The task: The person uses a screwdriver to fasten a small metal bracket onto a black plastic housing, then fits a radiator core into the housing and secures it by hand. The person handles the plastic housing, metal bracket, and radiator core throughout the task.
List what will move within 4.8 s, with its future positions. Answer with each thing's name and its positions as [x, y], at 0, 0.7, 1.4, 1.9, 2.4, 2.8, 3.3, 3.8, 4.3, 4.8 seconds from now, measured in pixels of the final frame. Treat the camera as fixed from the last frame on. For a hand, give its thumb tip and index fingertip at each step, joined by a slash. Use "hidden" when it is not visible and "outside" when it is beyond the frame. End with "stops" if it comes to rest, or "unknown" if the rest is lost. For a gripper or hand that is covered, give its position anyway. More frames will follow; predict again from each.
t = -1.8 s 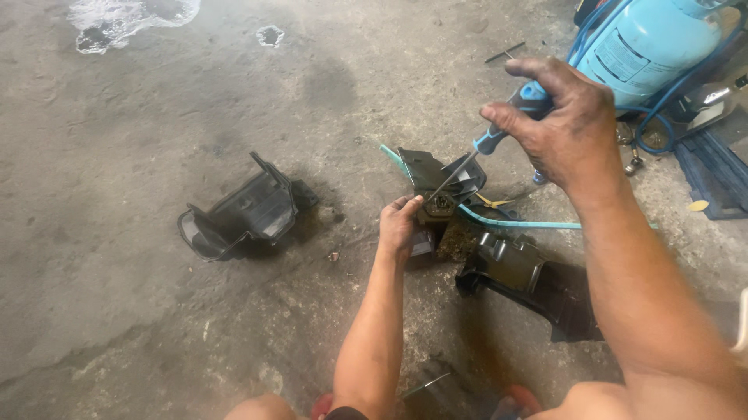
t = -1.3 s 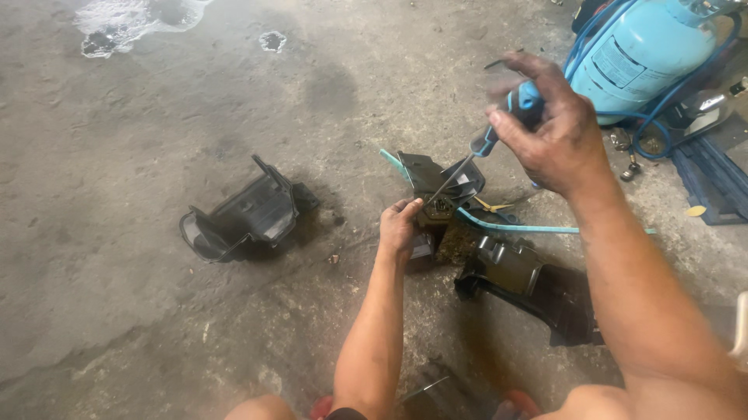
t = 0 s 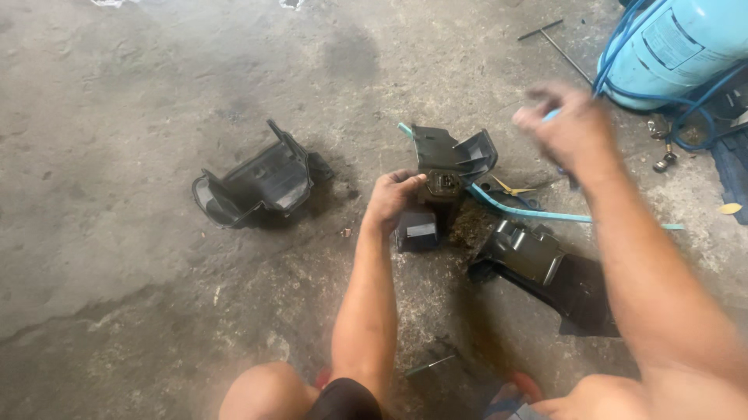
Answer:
blue and black screwdriver: [552, 117] hidden hidden hidden hidden hidden hidden hidden [496, 213] [495, 219]
left hand: [423, 176]/[428, 177] [358, 247]/[356, 244] [446, 179]/[448, 171] [453, 177]/[446, 171] [453, 175]/[450, 168] [452, 181]/[455, 173] [450, 184]/[454, 173] [453, 177]/[456, 165] [433, 173]/[441, 167] [420, 172]/[433, 169]
right hand: [519, 121]/[531, 94] [460, 171]/[467, 149] [461, 175]/[462, 154] [457, 172]/[460, 151] [459, 169]/[463, 149] [456, 166]/[460, 148] [456, 164]/[459, 147] [456, 163]/[460, 147] [456, 161]/[455, 148] [445, 171]/[451, 167]

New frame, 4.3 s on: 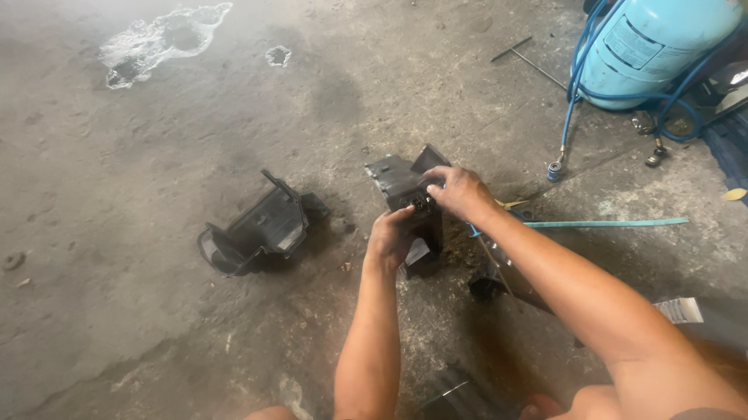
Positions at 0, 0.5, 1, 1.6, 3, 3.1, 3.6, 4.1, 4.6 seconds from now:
blue and black screwdriver: [477, 233] [476, 239] [475, 238] [474, 235] [464, 239] [466, 238] [464, 237] [465, 236] [512, 159]
right hand: [430, 189]/[429, 176] [421, 200]/[427, 195] [423, 197]/[425, 191] [427, 201]/[426, 194] [423, 200]/[422, 195] [423, 203]/[425, 198] [420, 202]/[426, 198] [422, 203]/[425, 197] [512, 70]/[505, 78]

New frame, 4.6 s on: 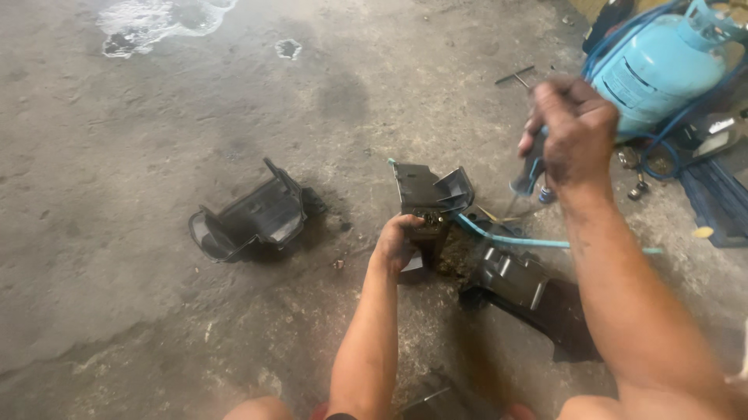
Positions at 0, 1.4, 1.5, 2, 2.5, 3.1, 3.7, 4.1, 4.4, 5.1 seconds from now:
blue and black screwdriver: [529, 173] [555, 161] [555, 161] [554, 161] [553, 160] [541, 159] [534, 147] [518, 157] [520, 148] [521, 147]
left hand: [418, 219]/[426, 215] [431, 228]/[438, 219] [429, 228]/[435, 219] [427, 227]/[434, 219] [425, 226]/[432, 218] [429, 228]/[436, 218] [430, 225]/[433, 215] [409, 214]/[416, 207] [420, 221]/[425, 209] [422, 221]/[425, 209]
right hand: [540, 91]/[532, 97] [620, 79]/[610, 83] [624, 76]/[612, 82] [624, 77]/[613, 84] [627, 76]/[614, 85] [604, 88]/[574, 97] [543, 126]/[576, 56] [533, 150]/[551, 83] [513, 125]/[572, 43] [533, 104]/[546, 65]

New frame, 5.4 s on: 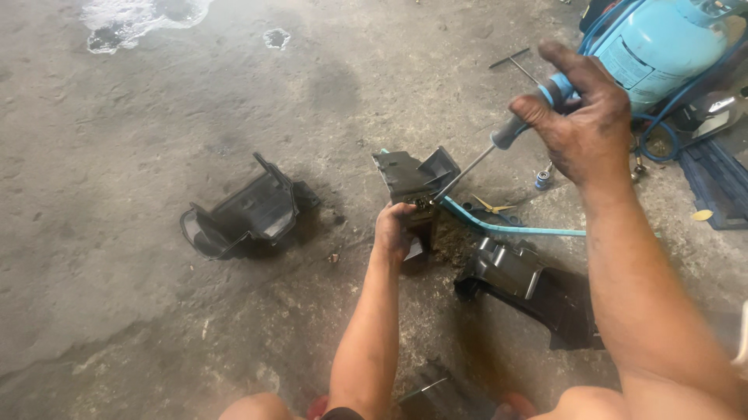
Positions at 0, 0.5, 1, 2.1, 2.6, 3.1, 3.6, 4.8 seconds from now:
blue and black screwdriver: [511, 132] [503, 132] [500, 129] [508, 133] [506, 132] [493, 131] [497, 130] [487, 135]
small metal bracket: [422, 204] [429, 210] [427, 207] [438, 213] [435, 211] [438, 212] [437, 212] [425, 210]
left hand: [410, 208]/[414, 196] [416, 211]/[417, 199] [415, 211]/[418, 198] [425, 216]/[424, 204] [424, 215]/[425, 200] [424, 215]/[425, 199] [425, 216]/[426, 199] [411, 216]/[412, 198]
right hand: [520, 97]/[543, 45] [501, 111]/[524, 50] [517, 101]/[521, 56] [508, 110]/[523, 67] [512, 102]/[535, 78] [493, 111]/[505, 71] [512, 100]/[526, 72] [516, 119]/[510, 72]

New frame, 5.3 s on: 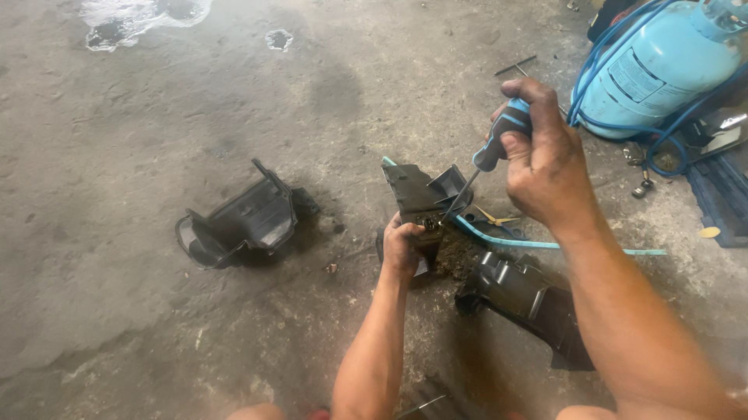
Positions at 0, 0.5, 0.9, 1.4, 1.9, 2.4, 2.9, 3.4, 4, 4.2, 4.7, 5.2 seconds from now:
blue and black screwdriver: [490, 152] [497, 154] [541, 150] [576, 176] [528, 185] [527, 188] [476, 346] [476, 373] stops
black plastic housing with bracket mount: [423, 211] [413, 208] [406, 203] [418, 163] [398, 172] [385, 214] [402, 214] [393, 234] stops
black plastic housing half shell: [526, 303] [526, 303] [526, 303] [526, 303] [526, 303] [526, 303] [526, 303] [535, 298] [538, 274] [528, 266] [534, 285] [525, 284]
small metal bracket: [430, 223] [425, 218] [409, 208] hidden hidden hidden hidden hidden hidden hidden hidden hidden
silver radiator core with pipes: hidden [729, 362] [729, 362] [729, 362] [729, 362] [729, 362] [729, 362] [729, 362] [729, 362] [729, 362] [729, 362] [705, 355]
left hand: [416, 229]/[419, 209] [414, 224]/[413, 204] [387, 200]/[398, 192] [336, 191]/[360, 167] [373, 194]/[375, 183] [415, 244]/[405, 228] [412, 241]/[403, 231] [461, 286]/[445, 251] [497, 257]/[471, 226] [510, 287]/[485, 247] [494, 309]/[493, 296] [489, 325]/[484, 319]
right hand: [503, 129]/[505, 89] [506, 132]/[530, 85] [577, 125]/[605, 67] [514, 175]/[530, 132] [484, 192]/[502, 146] [486, 198]/[504, 165] [459, 359]/[466, 338] [562, 354]/[579, 339] [584, 320]/[575, 339] [545, 328]/[535, 347] [688, 370]/[731, 371] [646, 342]/[672, 339]

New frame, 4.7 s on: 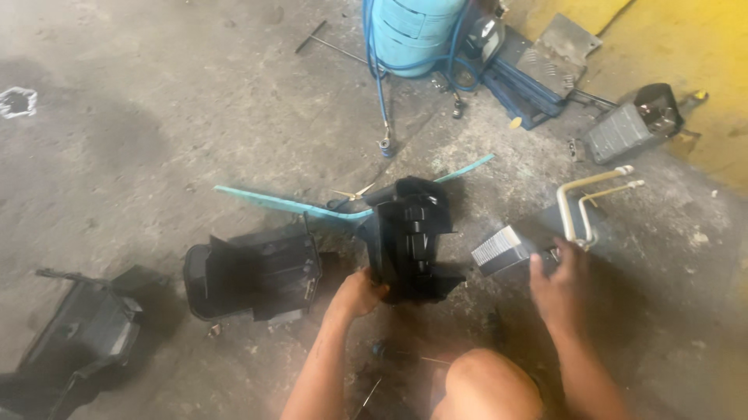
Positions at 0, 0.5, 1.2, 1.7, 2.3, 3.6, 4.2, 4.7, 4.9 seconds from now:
black plastic housing with bracket mount: [251, 275] [251, 275] [251, 275] [251, 275] [251, 275] [251, 275] [236, 269] [210, 264] [210, 264]
black plastic housing half shell: [409, 243] [402, 246] [405, 241] [390, 232] [324, 150] [386, 225] [437, 247] stops
silver radiator core with pipes: [538, 238] [541, 237] [549, 236] [570, 279] [516, 301] [544, 256] [545, 215] [569, 222] [561, 214]
long teal foam strip: [351, 216] [351, 216] [351, 216] [351, 216] [351, 216] [351, 216] [351, 216] [349, 227] [337, 153]
left hand: [386, 286]/[381, 273] [389, 302]/[384, 297] [397, 282]/[379, 253] [368, 266]/[371, 254] [323, 226]/[308, 201] [370, 259]/[330, 243] [352, 286]/[333, 272] [340, 239]/[338, 238] [311, 212]/[304, 209]
right hand: [535, 257]/[559, 240] [505, 244]/[520, 231] [554, 249]/[610, 229] [580, 282]/[590, 239] [553, 286]/[607, 175] [565, 230]/[597, 162] [580, 203]/[574, 185] [592, 223]/[597, 195] [586, 210]/[588, 169]

